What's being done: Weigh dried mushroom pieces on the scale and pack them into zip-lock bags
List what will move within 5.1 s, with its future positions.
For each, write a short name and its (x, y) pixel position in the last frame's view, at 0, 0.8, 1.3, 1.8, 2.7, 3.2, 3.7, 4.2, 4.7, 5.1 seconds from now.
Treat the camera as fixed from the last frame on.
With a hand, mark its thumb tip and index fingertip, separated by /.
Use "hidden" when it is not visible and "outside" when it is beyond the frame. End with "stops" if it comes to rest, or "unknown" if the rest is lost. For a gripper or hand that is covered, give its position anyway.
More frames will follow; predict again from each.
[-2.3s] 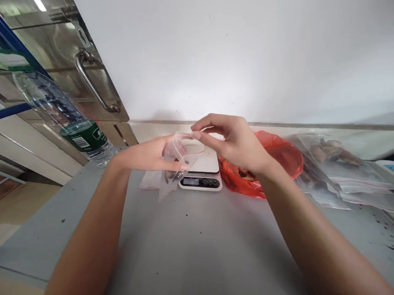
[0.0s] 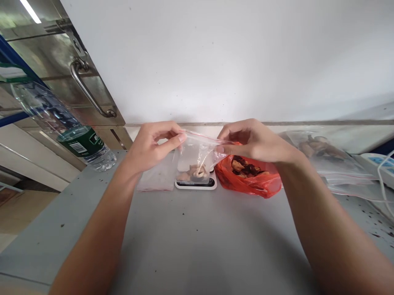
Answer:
clear zip-lock bag with red seal line: (198, 157) (204, 154) (204, 162) (205, 158) (256, 152) (322, 150) stops
red plastic bag of dried mushrooms: (249, 172) (249, 172) (249, 172) (249, 172) (249, 172) (249, 172) (262, 161) (251, 165) stops
left hand: (188, 136)/(182, 149) (204, 150)/(201, 158) (205, 155)/(200, 167) (201, 152)/(194, 159) (235, 156)/(226, 136) (269, 173)/(262, 172) (228, 169)/(222, 149) (218, 168)/(217, 155) (204, 168)/(205, 159) (206, 170)/(208, 162)
right hand: (212, 152)/(222, 152) (205, 141)/(223, 146) (200, 141)/(220, 147) (205, 128)/(220, 137) (265, 154)/(245, 153) (315, 162)/(305, 142) (278, 149)/(266, 148) (229, 173)/(233, 168) unknown

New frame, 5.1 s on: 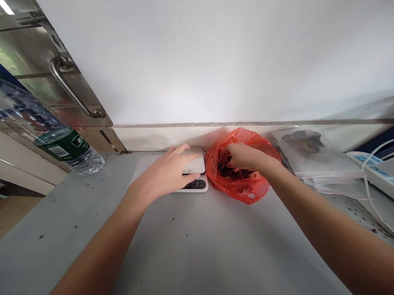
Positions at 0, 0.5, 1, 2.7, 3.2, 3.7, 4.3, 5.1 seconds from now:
handful of dark dried mushroom pieces: hidden (229, 155) (187, 161) stops
left hand: (196, 173)/(198, 164) (182, 172)/(182, 158) (160, 174)/(158, 162) (164, 173)/(161, 160) (165, 174)/(162, 162) (165, 174)/(163, 162) (166, 175)/(164, 163) (158, 188)/(158, 174)
right hand: (233, 167)/(232, 165) (227, 154)/(220, 157) (189, 161)/(181, 157) (230, 159)/(230, 160) unknown

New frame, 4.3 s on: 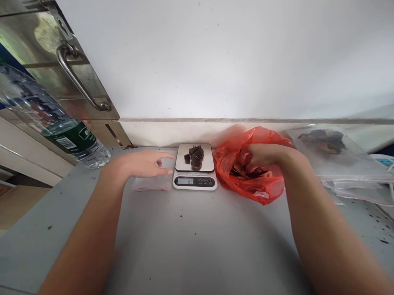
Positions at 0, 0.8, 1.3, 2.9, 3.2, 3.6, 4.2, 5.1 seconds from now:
clear zip-lock bag with red seal line: (153, 180) (153, 180) (153, 173) (181, 152) (165, 156) (164, 164) stops
tan dried mushroom piece: hidden (205, 166) (205, 166) (205, 166) (205, 166) (205, 166) (231, 158) (236, 159)
left hand: (175, 171)/(171, 158) (166, 184)/(165, 170) (154, 180)/(149, 184) (195, 179)/(184, 122) (178, 172)/(171, 136) (174, 182)/(174, 147) (174, 185)/(171, 163) (174, 184)/(168, 160)
right hand: (253, 170)/(252, 165) (205, 158)/(211, 159) (211, 147)/(214, 152) (183, 148)/(195, 153) (194, 151)/(208, 149) (207, 171)/(210, 160) (239, 156)/(229, 160) (242, 154)/(240, 160)

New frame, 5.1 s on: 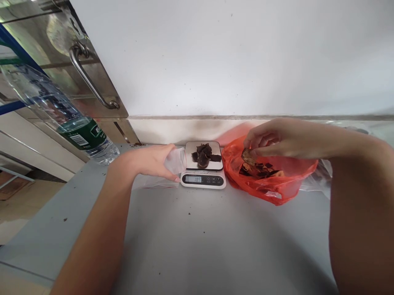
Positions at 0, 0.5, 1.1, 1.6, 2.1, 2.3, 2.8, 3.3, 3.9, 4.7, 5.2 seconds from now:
clear zip-lock bag with red seal line: (173, 162) (172, 163) (172, 163) (174, 164) (178, 163) (177, 164) (179, 163) (174, 153) (167, 159) (168, 161) (184, 158)
handful of dark dried mushroom pieces: (204, 155) (204, 155) (203, 152) (207, 152) (211, 149) (211, 147) (196, 148) (166, 166) (155, 171) (159, 175) (178, 182)
left hand: (183, 182)/(176, 157) (182, 182)/(175, 160) (181, 181)/(173, 163) (187, 183)/(176, 160) (194, 182)/(183, 156) (202, 177)/(186, 158) (212, 167)/(192, 153) (197, 156)/(190, 136) (184, 169)/(180, 147) (192, 170)/(184, 143) (200, 160)/(211, 137)
right hand: (254, 152)/(252, 158) (225, 150)/(223, 146) (203, 165)/(200, 151) (210, 162)/(203, 150) (208, 155)/(208, 147) (209, 156)/(203, 146) (197, 156)/(195, 144) (210, 129)/(198, 124) (206, 159)/(200, 159) (190, 149)/(184, 142) (211, 142)/(218, 144)

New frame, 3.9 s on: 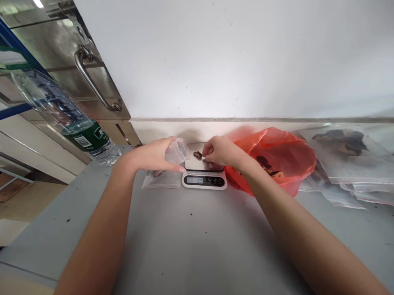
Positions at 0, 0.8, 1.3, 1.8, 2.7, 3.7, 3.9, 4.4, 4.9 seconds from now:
clear zip-lock bag with red seal line: (169, 160) (170, 162) (187, 159) (208, 151) (207, 150) (209, 160) (210, 155) (212, 156) (214, 157)
handful of dark dried mushroom pieces: (158, 172) (161, 175) (182, 183) (204, 169) (200, 166) (201, 179) (208, 169) (210, 174) (210, 176)
left hand: (186, 170)/(182, 148) (194, 171)/(186, 144) (203, 161)/(212, 139) (199, 141)/(198, 139) (194, 129)/(193, 141) (205, 134)/(203, 145) (206, 135)/(204, 144) (207, 133)/(206, 147) (210, 133)/(208, 147)
right hand: (208, 160)/(201, 160) (192, 151)/(186, 144) (213, 144)/(220, 145) (225, 135)/(245, 137) (230, 143)/(239, 148) (224, 143)/(233, 151) (228, 141)/(243, 148) (226, 139)/(241, 145) (220, 140)/(237, 148)

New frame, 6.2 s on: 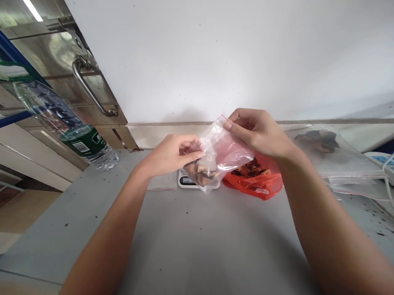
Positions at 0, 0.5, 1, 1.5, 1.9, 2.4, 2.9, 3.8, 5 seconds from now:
clear zip-lock bag with red seal line: (215, 154) (216, 141) (223, 147) (231, 160) (333, 154) (338, 144) (338, 149) (334, 149) (334, 149)
red plastic bag of dried mushrooms: (254, 172) (254, 172) (254, 172) (254, 172) (254, 172) (254, 172) (254, 172) (255, 163) (252, 157)
handful of dark dried mushroom pieces: (201, 172) (202, 163) (204, 163) (211, 164) (295, 164) (345, 132) (330, 138) (324, 142) (324, 142)
left hand: (205, 153)/(200, 158) (204, 153)/(197, 147) (198, 153)/(197, 150) (215, 142)/(208, 143) (275, 139)/(263, 138) (288, 170)/(282, 177) (300, 171)/(294, 181) (235, 174)/(226, 182) (230, 164)/(233, 171)
right hand: (217, 121)/(235, 136) (226, 121)/(247, 130) (229, 139)/(244, 145) (237, 159)/(232, 157) unknown

